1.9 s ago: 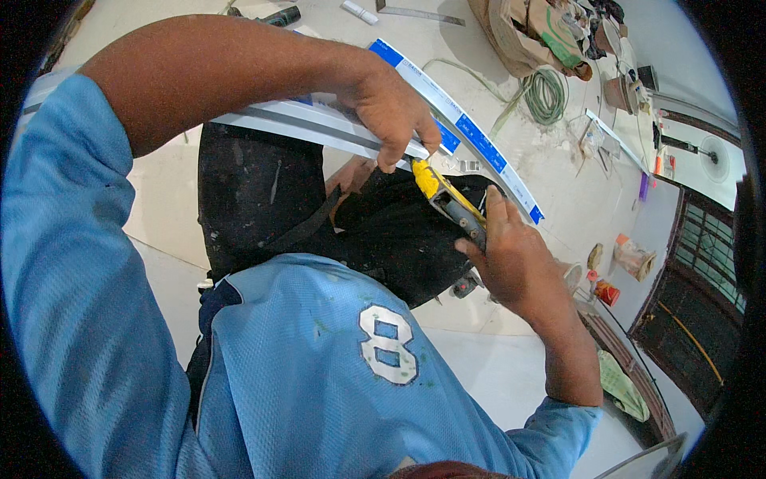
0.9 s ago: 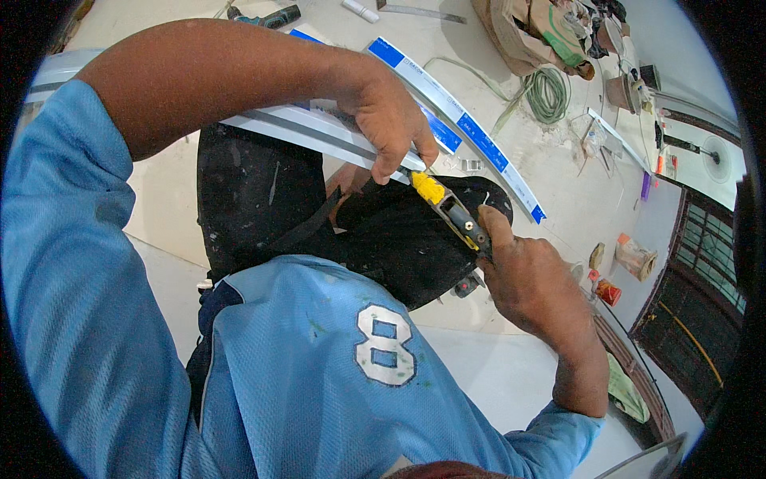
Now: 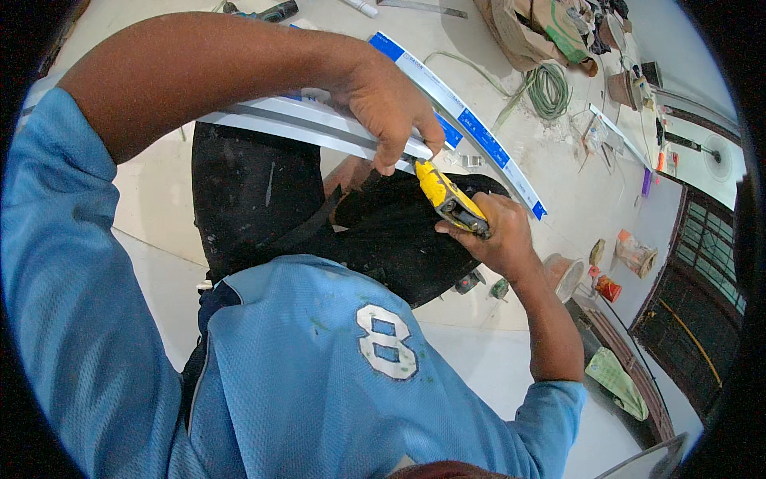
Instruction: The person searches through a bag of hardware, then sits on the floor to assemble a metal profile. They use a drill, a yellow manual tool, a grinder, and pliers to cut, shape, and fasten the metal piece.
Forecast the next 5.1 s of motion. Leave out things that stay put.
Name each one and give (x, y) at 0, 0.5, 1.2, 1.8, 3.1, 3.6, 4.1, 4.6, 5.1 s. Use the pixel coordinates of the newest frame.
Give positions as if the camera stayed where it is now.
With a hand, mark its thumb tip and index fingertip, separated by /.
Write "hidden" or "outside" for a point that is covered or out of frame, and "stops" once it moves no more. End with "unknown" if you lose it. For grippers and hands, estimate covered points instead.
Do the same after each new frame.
left hand: (371, 174)/(420, 161) (380, 166)/(419, 151) (369, 176)/(419, 154) (374, 172)/(422, 148) (374, 166)/(415, 150) (371, 167)/(425, 147) (368, 169)/(426, 147) (377, 164)/(423, 145) (375, 161)/(414, 147)
right hand: (442, 233)/(472, 218) (478, 245)/(495, 216) (449, 228)/(476, 209) (490, 236)/(498, 217) (469, 218)/(486, 204) (491, 256)/(500, 209) (454, 233)/(479, 215) (482, 226)/(496, 204) (481, 241)/(502, 204)

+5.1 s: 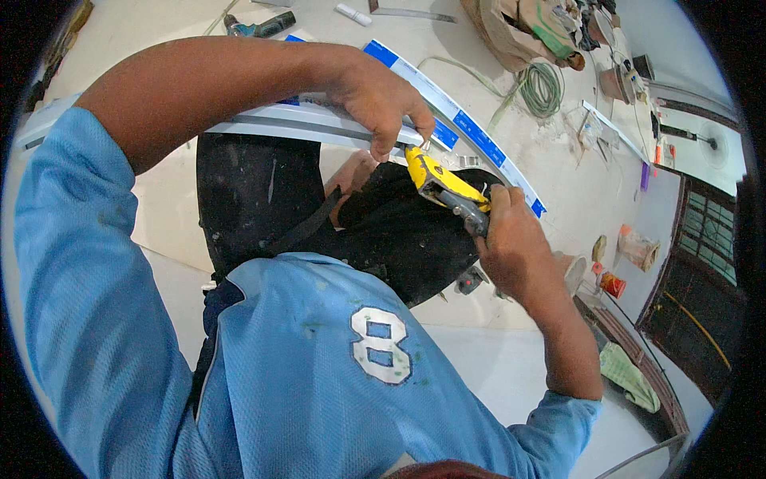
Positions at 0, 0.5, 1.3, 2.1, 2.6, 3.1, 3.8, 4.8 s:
white aluminium profile with blue label: (294, 123) (294, 122) (287, 116) (317, 107) (341, 99) (347, 80) (319, 100) (326, 129)
yellow hand rivet gun: (452, 195) (447, 193) (512, 201) hidden hidden hidden hidden hidden
small metal bracket piece: hidden hidden hidden hidden (401, 120) (400, 116) (399, 119) (382, 152)
left hand: (372, 156)/(410, 143) (371, 160)/(409, 146) (366, 152)/(404, 138) (366, 153)/(436, 133) (326, 141)/(427, 99) (312, 112)/(423, 113) (341, 100)/(409, 104) (314, 146)/(368, 122)
right hand: (480, 230)/(497, 194) (462, 228)/(483, 202) (500, 228)/(517, 220) (388, 246)/(391, 248) (383, 241)/(386, 244) (513, 185)/(538, 164) (387, 170)/(434, 99) (370, 205)/(417, 133)

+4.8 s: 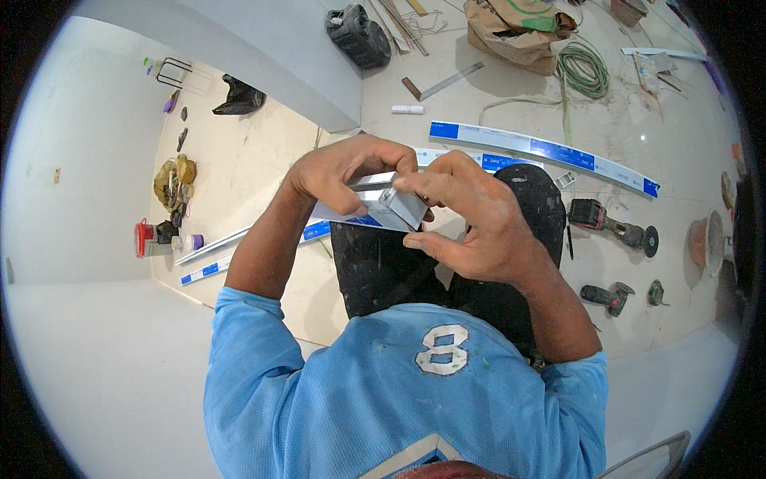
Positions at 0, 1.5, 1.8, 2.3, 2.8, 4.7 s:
white aluminium profile with blue label: (365, 206) (381, 159) (385, 177) (329, 200) (325, 205) (337, 223)
small metal bracket piece: (407, 206) (416, 155) (421, 167) (435, 187) (434, 198) (493, 198)
left hand: (361, 218)/(403, 192) (400, 185)/(408, 126) (416, 195)/(406, 137) (438, 215)/(416, 162) (428, 225)/(410, 180) (424, 230)/(418, 190)
right hand: (417, 243)/(405, 184) (421, 183)/(421, 132) (430, 196)/(429, 137) (434, 224)/(442, 161) (439, 229)/(455, 190) (499, 215)/(502, 182)

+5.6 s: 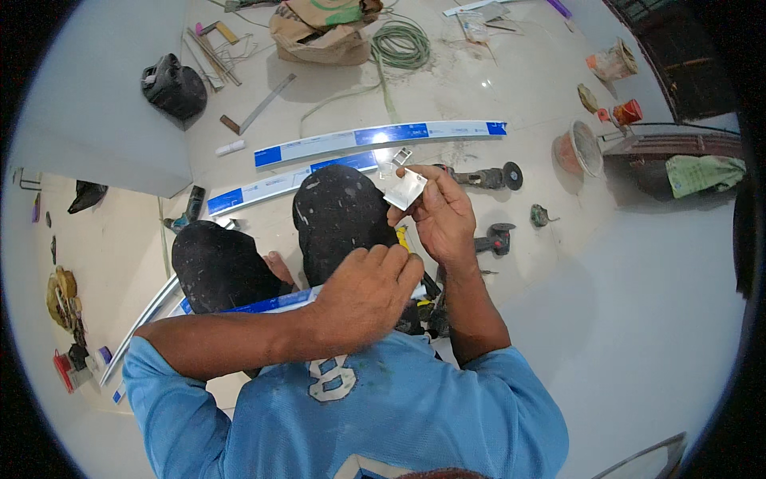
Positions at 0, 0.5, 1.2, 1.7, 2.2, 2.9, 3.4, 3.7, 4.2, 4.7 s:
white aluminium profile with blue label: (269, 307) (313, 322) stops
small metal bracket piece: (405, 189) (410, 189) (372, 173) (363, 170) (374, 181) (366, 194) stops
grey cordless grinder with disc: (494, 241) (494, 241) (494, 241) (494, 241) (497, 230) (441, 209) (422, 197) (423, 193) (421, 197) (439, 197)
left hand: (403, 297)/(404, 267) (399, 207)/(404, 177) (360, 181)/(364, 175) (353, 175)/(358, 173) (362, 190)/(364, 184) (356, 204)/(356, 196) stops
right hand: (430, 183)/(403, 167) (428, 184)/(416, 172) (454, 256)/(461, 259) (469, 273)/(478, 278) (488, 229)/(492, 232) (451, 250)/(441, 233) (421, 248)/(416, 228) (418, 248)/(413, 227) (415, 249)/(412, 231) (428, 246)/(423, 228)

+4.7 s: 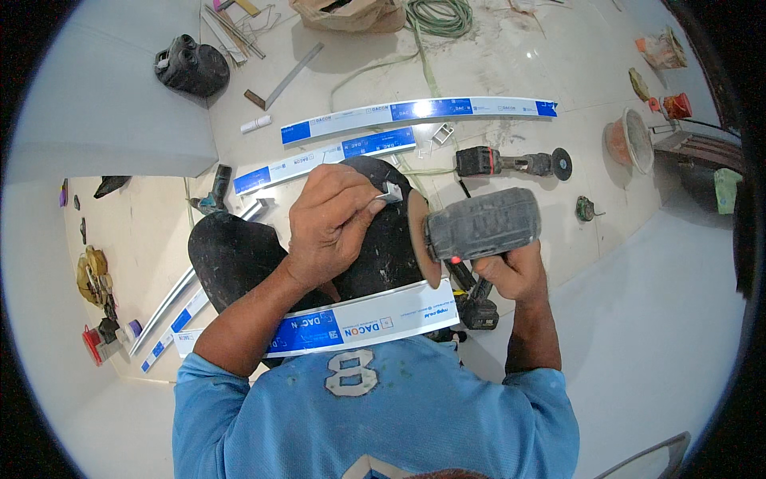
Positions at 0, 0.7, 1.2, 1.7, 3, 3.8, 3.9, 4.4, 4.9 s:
grey cordless grinder with disc: (481, 228) (457, 221) (456, 217) (455, 218) (456, 216) (458, 210) (455, 212) (457, 207) (458, 203)
right hand: (464, 259)/(460, 235) (452, 258)/(450, 232) (448, 254)/(448, 228) (448, 255)/(448, 226) (450, 254)/(447, 225) (452, 245)/(448, 218) (452, 246)/(447, 218) (453, 243)/(449, 216) (454, 241)/(449, 212)

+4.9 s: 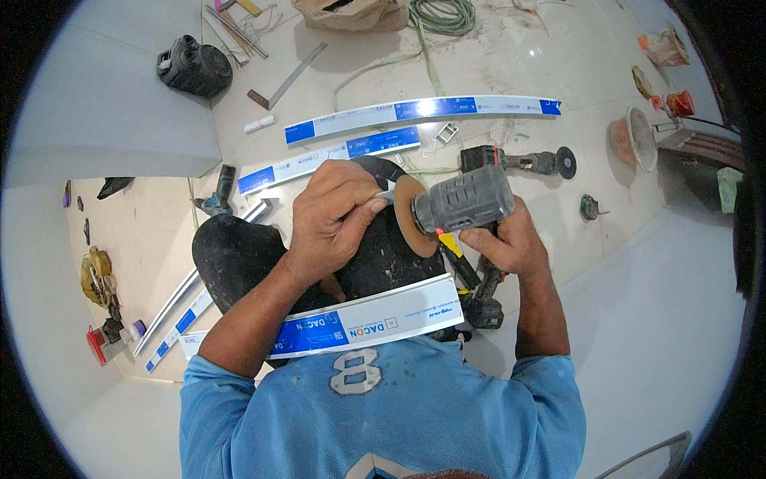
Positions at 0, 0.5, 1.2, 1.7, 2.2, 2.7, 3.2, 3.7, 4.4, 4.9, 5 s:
small metal bracket piece: (387, 193) (383, 192) (365, 199) (379, 194) (383, 202) (354, 217) (361, 218) (372, 215) (343, 200) (309, 184) (307, 180)
grey cordless grinder with disc: (463, 202) (463, 203) (524, 215) (522, 228) (531, 223) (532, 218) (523, 213) (522, 221) stops
left hand: (380, 204)/(379, 198) (374, 205)/(375, 195) (360, 213)/(372, 201) (357, 209)/(367, 199) (358, 224)/(368, 209) (348, 232)/(348, 207) (366, 233)/(352, 210) (375, 230)/(360, 209) (325, 211)/(338, 194) (296, 195)/(299, 186) (294, 193)/(296, 183)
right hand: (459, 241)/(454, 211) (463, 231)/(460, 210) (535, 229)/(509, 212) (518, 221)/(512, 219) (532, 214)/(520, 212) (527, 205)/(524, 208) (526, 205)/(520, 204) (526, 207)/(522, 219) (487, 229)/(495, 230) (471, 264)/(491, 261) (483, 267)/(505, 268)

